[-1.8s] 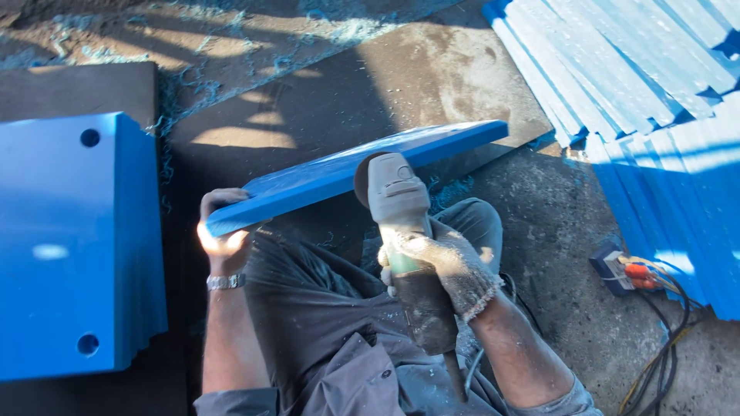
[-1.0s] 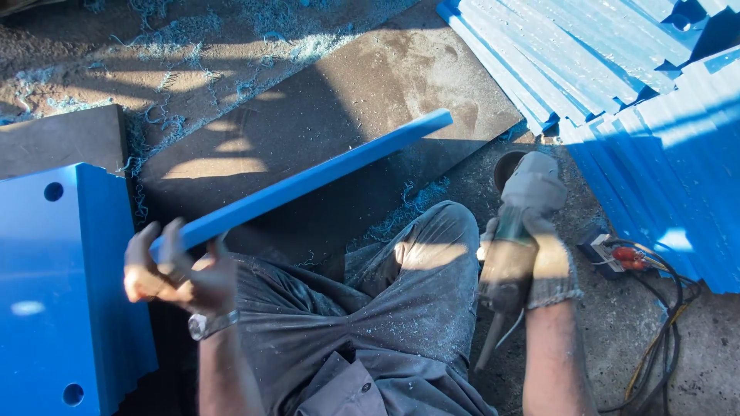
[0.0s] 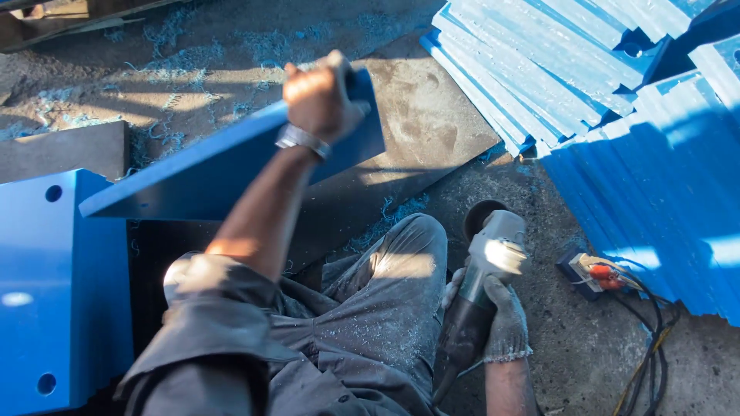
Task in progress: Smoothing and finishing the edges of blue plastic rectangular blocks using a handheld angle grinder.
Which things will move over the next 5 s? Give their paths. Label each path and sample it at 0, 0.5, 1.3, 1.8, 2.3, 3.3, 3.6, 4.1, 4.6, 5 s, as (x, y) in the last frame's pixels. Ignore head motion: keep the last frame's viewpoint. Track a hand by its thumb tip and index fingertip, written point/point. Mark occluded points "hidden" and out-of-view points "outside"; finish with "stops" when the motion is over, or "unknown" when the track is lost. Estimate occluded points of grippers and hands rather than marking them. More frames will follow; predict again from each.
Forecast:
blue plastic block with four holes: (237, 159) (289, 143) (264, 184) (267, 191) (268, 190) (272, 192) (268, 192) (267, 192) (265, 198) (249, 202)
angle grinder: (478, 289) (460, 280) (452, 250) (452, 230) (350, 253) (428, 229) (391, 235) (423, 232) (304, 267) (286, 273)
left hand: (361, 105)/(344, 75) (212, 174)/(182, 150) (194, 224)/(147, 208) (198, 233)/(154, 212) (194, 238)/(156, 214) (198, 233)/(162, 214) (192, 242)/(162, 218) (192, 242)/(160, 214) (200, 239)/(164, 215) (195, 244)/(163, 219)
right hand: (489, 283)/(467, 262) (468, 292)/(447, 262) (459, 268)/(443, 256) (453, 227)/(441, 226) (341, 264)/(338, 243) (425, 221)/(416, 213) (376, 239)/(377, 228) (410, 233)/(399, 235) (288, 288)/(293, 258) (266, 295)/(279, 261)

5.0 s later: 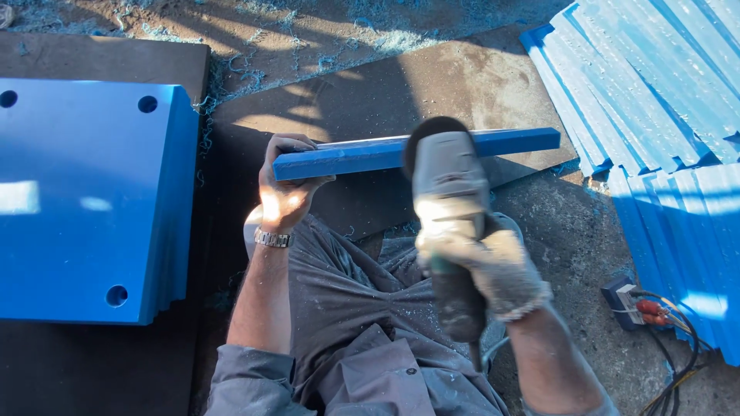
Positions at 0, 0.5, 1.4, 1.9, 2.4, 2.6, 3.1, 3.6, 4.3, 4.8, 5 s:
blue plastic block with four holes: (399, 153) (417, 154) (415, 160) (416, 161) (416, 158) (420, 163) (422, 163) (424, 165) (421, 164) (428, 140) (431, 129)
angle grinder: (451, 231) (480, 231) (382, 247) (387, 246) (415, 273) (369, 290) (400, 289) (577, 252) (640, 269) (598, 290) (590, 274)
left hand: (336, 181)/(310, 148) (338, 185)/(310, 152) (331, 182)/(306, 156) (335, 182)/(307, 155) (337, 186)/(311, 158) (337, 194)/(314, 162) (333, 188)/(314, 164) (341, 191)/(321, 166) (349, 190)/(316, 161) (482, 140)/(534, 116) (521, 121)/(579, 92)
right hand: (438, 248)/(433, 219) (463, 244)/(457, 222) (349, 260)/(356, 229) (351, 251)/(355, 231) (373, 280)/(367, 251) (349, 290)/(337, 273) (391, 273)/(376, 260) (608, 243)/(552, 234) (692, 247)/(634, 239) (576, 297)/(602, 290) (566, 289)/(609, 281)

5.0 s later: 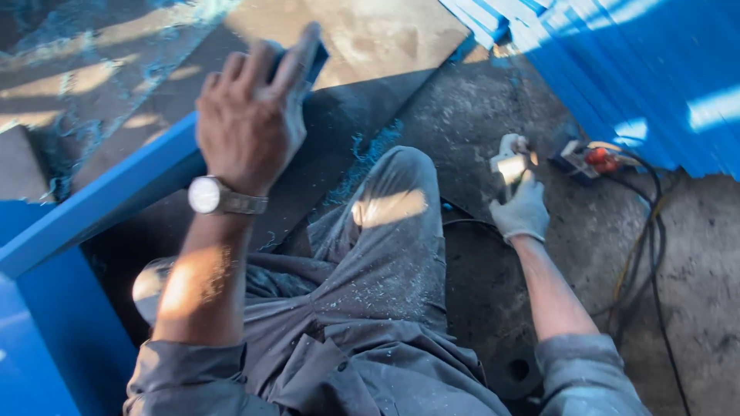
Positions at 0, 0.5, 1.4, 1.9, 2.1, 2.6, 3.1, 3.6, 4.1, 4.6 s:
blue plastic block with four holes: (162, 162) (191, 140) (80, 194) (75, 271) (106, 286) (122, 324) (159, 315) (158, 291) (167, 274) (22, 379)
angle grinder: (512, 171) (507, 170) (489, 188) (489, 188) (489, 188) (489, 188) (489, 188) (489, 188) (489, 188) hidden
left hand: (284, 85)/(306, 24) (293, 82)/(285, 57) (226, 112)/(179, 95) (57, 342)/(4, 314) outside/(5, 378) outside outside (146, 401)/(143, 378) (212, 411)/(186, 386) outside
right hand: (491, 202)/(526, 173) (496, 205)/(525, 172) (471, 193)/(490, 181) (281, 177)/(257, 204) (246, 182)/(232, 193) (215, 228)/(217, 236) (246, 255)/(256, 247) (263, 257)/(253, 255) (274, 227)/(268, 230) (114, 304)/(155, 289)

